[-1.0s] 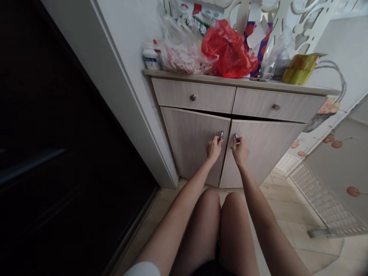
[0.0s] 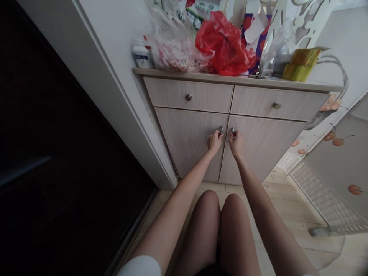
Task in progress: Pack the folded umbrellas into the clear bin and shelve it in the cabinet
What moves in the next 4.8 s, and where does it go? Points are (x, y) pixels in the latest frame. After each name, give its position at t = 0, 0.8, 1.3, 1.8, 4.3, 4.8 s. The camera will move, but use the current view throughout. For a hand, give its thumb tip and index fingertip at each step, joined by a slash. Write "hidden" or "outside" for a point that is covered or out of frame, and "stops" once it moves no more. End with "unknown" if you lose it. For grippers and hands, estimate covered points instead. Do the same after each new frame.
left cabinet door: (194, 144) (194, 144) (194, 144) (194, 144) (126, 168) (128, 167)
right cabinet door: (262, 150) (262, 150) (262, 150) (262, 150) (320, 186) (322, 186)
left hand: (222, 136)/(221, 135) (208, 157)/(208, 146) (214, 157)/(214, 146) (221, 138)/(220, 135) (90, 192)/(91, 185) (92, 190)/(92, 184)
right hand: (231, 133)/(232, 135) (242, 162)/(243, 146) (241, 162)/(241, 148) (230, 136)/(230, 136) outside unknown

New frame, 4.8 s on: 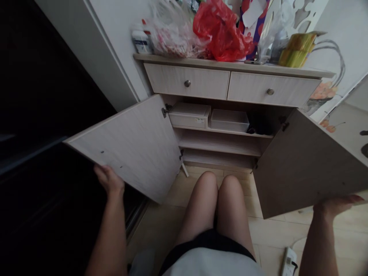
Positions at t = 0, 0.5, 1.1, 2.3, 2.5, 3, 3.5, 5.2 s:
right cabinet door: (300, 163) (295, 157) stops
clear plastic bin: (229, 121) (229, 121) (228, 121) (219, 171) stops
black patterned folded umbrella: (251, 125) (251, 125) (251, 125) (251, 125) (251, 125) (246, 123) (234, 147) (220, 162)
navy folded umbrella: hidden hidden hidden hidden hidden hidden (256, 123) (251, 128)
left hand: (105, 164)/(104, 160) (171, 139)/(169, 135) (215, 123)/(218, 125) (200, 168)/(200, 163) (199, 169)/(198, 164) stops

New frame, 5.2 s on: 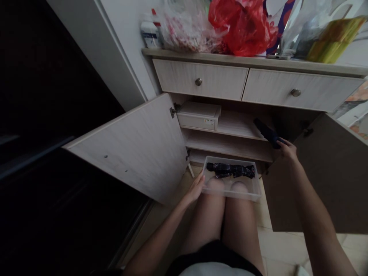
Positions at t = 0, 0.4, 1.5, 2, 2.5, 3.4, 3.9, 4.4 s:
white box with label: (199, 117) (199, 117) (199, 117) (199, 117) (199, 117) (199, 116) (206, 118) hidden
navy folded umbrella: (268, 133) (241, 180) (230, 178) stops
dark plaid folded umbrella: (280, 125) (280, 125) (277, 126) (260, 151) (236, 186) (228, 187) stops
left hand: (205, 174)/(205, 168) (206, 173)/(206, 167) (204, 174)/(206, 169) (205, 173)/(206, 168) (207, 173)/(207, 168) (206, 134)/(207, 129) (223, 124)/(225, 119) unknown
right hand: (275, 140)/(277, 138) (261, 182)/(256, 177) (273, 136)/(279, 132) unknown

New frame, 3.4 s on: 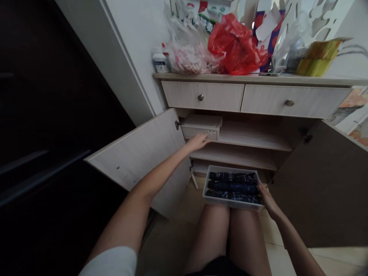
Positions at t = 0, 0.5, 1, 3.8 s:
white box with label: (202, 127) (209, 129) hidden (236, 134)
left hand: (209, 144)/(210, 139) (225, 134)/(227, 129) unknown

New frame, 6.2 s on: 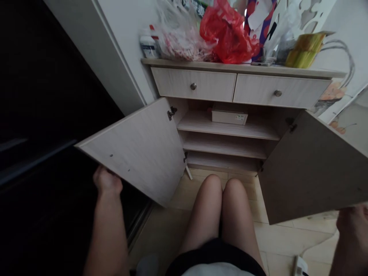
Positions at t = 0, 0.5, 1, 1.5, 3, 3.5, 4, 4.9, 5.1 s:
left cabinet door: (141, 150) (180, 150) (197, 137) (198, 135) stops
right cabinet door: (299, 164) (279, 159) (263, 147) (263, 140) stops
left hand: (111, 158)/(116, 155) (176, 161)/(176, 158) (218, 139)/(220, 139) (223, 131)/(224, 133) (223, 126)/(225, 126) (220, 129)/(218, 127) (215, 142)/(215, 131) (225, 127)/(224, 124) (223, 129)/(224, 130)

